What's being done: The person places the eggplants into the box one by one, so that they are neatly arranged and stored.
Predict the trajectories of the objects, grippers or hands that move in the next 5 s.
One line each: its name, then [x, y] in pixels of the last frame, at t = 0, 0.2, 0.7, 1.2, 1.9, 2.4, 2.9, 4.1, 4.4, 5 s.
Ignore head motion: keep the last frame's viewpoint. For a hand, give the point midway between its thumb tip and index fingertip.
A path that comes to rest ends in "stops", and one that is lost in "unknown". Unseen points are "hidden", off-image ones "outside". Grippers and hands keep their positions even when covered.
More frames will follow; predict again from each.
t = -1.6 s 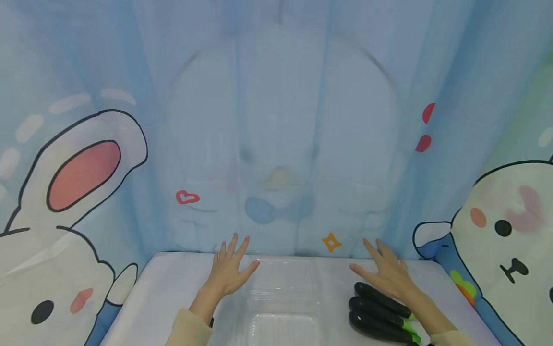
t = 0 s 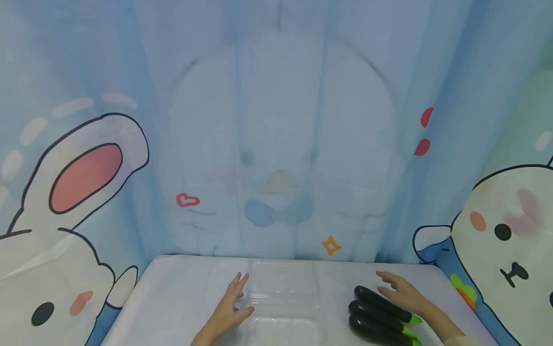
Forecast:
dark purple eggplant: [385, 305] [385, 305] [385, 305] [383, 304] [383, 293] [364, 283] [327, 286] [285, 329] [284, 338] outside
left hand: [267, 285] [268, 289] stops
right hand: [388, 276] [387, 279] [386, 287] [390, 292] [389, 280] [371, 271] [336, 274] [294, 316] [292, 326] [289, 339]

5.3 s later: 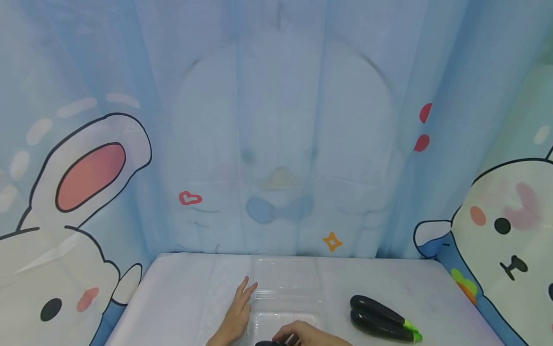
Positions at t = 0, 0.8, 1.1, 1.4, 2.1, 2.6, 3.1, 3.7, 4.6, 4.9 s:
right hand: [292, 341] outside [293, 345] [293, 339] [304, 317] [320, 302] [350, 277] [379, 279] [397, 291] [394, 293]

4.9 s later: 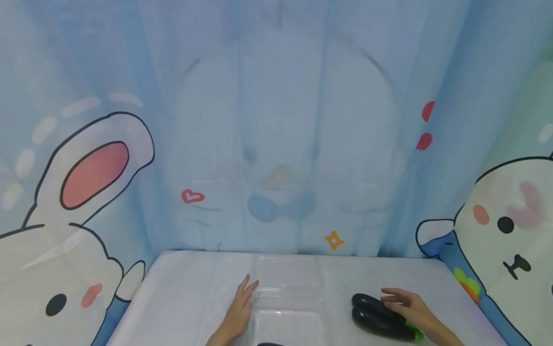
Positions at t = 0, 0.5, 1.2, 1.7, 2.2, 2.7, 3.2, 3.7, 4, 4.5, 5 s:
dark purple eggplant: [383, 309] [382, 309] [383, 300] [372, 293] [352, 291] [322, 297] [295, 314] [285, 328] [283, 337] stops
right hand: [396, 292] [393, 294] [394, 286] [384, 280] [363, 277] [333, 281] [307, 297] [297, 313] [294, 321] stops

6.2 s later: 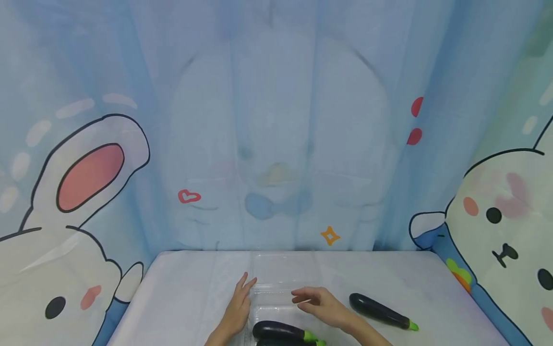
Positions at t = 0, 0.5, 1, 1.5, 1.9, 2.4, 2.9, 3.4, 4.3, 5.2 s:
dark purple eggplant: [381, 311] [381, 311] [381, 311] [381, 311] [381, 311] [381, 312] [381, 309] [370, 294] [319, 293] [287, 315]
right hand: [309, 293] [343, 266] [373, 269] [388, 278] [388, 287] [387, 295] [387, 291] [379, 278] [328, 277] [297, 301]

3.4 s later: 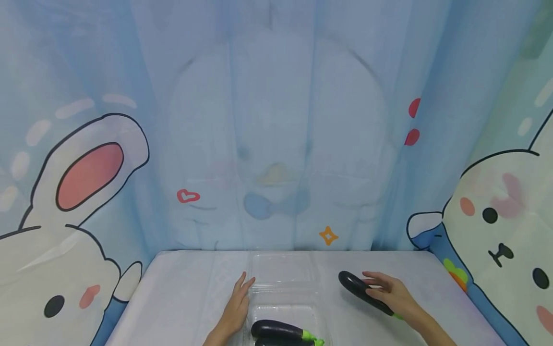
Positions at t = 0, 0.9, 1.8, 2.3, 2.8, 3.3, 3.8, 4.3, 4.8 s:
dark purple eggplant: [367, 293] [317, 292] [285, 313] stops
right hand: [377, 277] [326, 276] [295, 300] [293, 306] [296, 302] [295, 305] [296, 302] [293, 304] [293, 305]

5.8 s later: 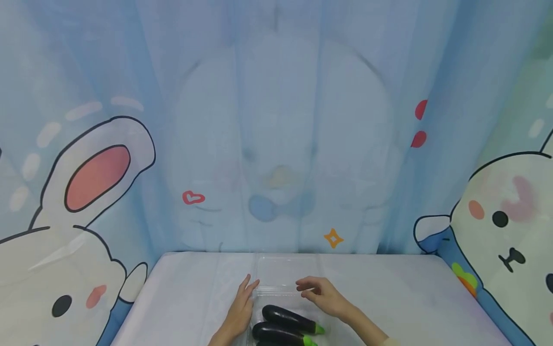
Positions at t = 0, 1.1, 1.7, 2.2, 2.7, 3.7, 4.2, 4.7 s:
right hand: [313, 284] [341, 265] [337, 272] [335, 269] [337, 267] [340, 270] stops

